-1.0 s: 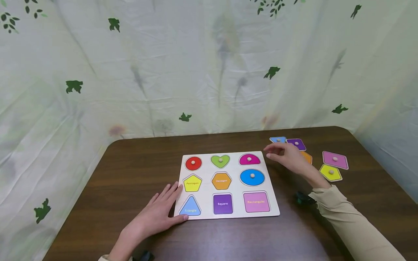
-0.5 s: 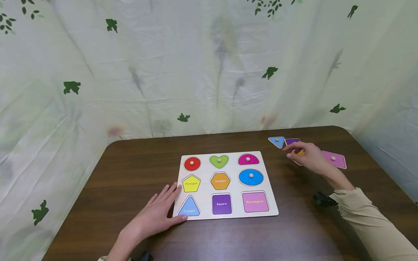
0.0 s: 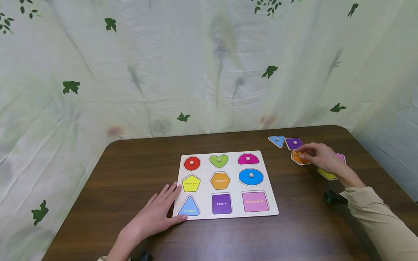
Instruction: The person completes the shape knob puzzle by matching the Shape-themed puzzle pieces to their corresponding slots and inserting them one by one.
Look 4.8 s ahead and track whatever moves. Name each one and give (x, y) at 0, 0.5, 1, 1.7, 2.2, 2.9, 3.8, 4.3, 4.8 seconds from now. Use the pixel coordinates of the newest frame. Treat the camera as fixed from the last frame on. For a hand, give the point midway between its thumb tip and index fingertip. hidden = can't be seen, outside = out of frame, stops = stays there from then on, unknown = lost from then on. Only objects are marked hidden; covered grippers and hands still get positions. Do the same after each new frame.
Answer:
orange hexagon puzzle piece: (300, 157) (301, 157) (298, 158) (289, 160) (282, 162) (270, 165) (250, 168) (241, 170) (232, 172)
right hand: (292, 154) (294, 157) (291, 158) (283, 159) (276, 161) (264, 165) (245, 169) (234, 171) (226, 173)

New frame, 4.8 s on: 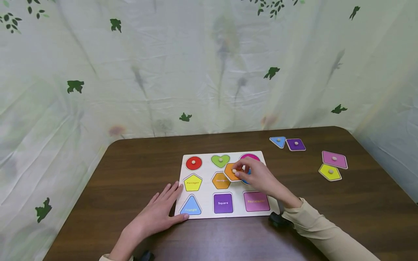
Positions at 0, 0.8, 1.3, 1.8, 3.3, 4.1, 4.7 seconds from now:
orange hexagon puzzle piece: (234, 172) (223, 176) (222, 179) stops
right hand: (228, 173) (217, 177) (215, 179) (214, 180) (248, 167) (280, 150) (289, 143)

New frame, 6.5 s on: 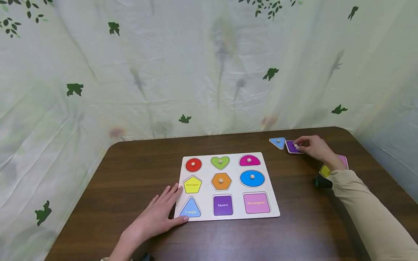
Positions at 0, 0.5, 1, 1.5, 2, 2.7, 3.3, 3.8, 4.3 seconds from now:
purple square puzzle piece: (295, 147) (294, 148) (293, 150) (291, 156) (285, 163) (275, 176) (262, 185) (251, 190) (238, 194)
right hand: (288, 146) (288, 147) (287, 150) (285, 156) (280, 164) (270, 177) (256, 186) (246, 190) (234, 194)

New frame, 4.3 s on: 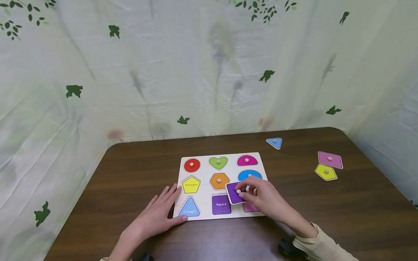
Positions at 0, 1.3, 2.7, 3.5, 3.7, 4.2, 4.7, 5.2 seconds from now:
purple square puzzle piece: (236, 193) (221, 203) stops
right hand: (232, 193) (214, 202) (237, 188) (263, 167) (265, 160) (270, 144) (272, 140) (271, 140)

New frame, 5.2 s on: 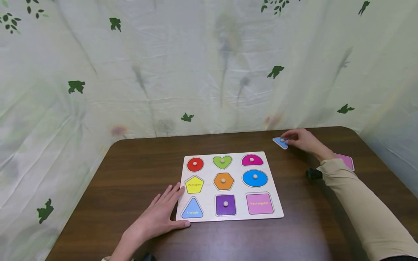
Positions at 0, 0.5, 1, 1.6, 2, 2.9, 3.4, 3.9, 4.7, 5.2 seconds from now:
light blue triangle puzzle piece: (281, 142) (281, 143) (281, 145) (281, 146) (280, 149) (281, 160) (280, 170) (272, 182) (244, 198) (228, 203)
right hand: (278, 140) (276, 141) (277, 143) (277, 146) (276, 149) (277, 160) (275, 170) (266, 182) (239, 198) (223, 203)

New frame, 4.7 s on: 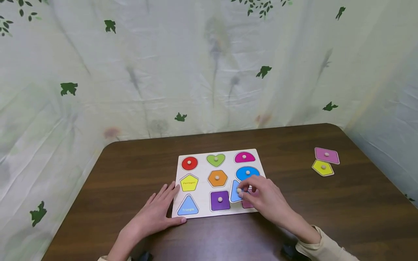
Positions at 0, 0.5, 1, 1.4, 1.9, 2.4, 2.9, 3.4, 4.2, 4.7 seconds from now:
light blue triangle puzzle piece: (236, 192) (221, 198) (210, 199) (198, 200) (188, 204) stops
right hand: (232, 193) (217, 198) (204, 199) (193, 201) (183, 204) (181, 205) (181, 205) (191, 197) (228, 187) (253, 180)

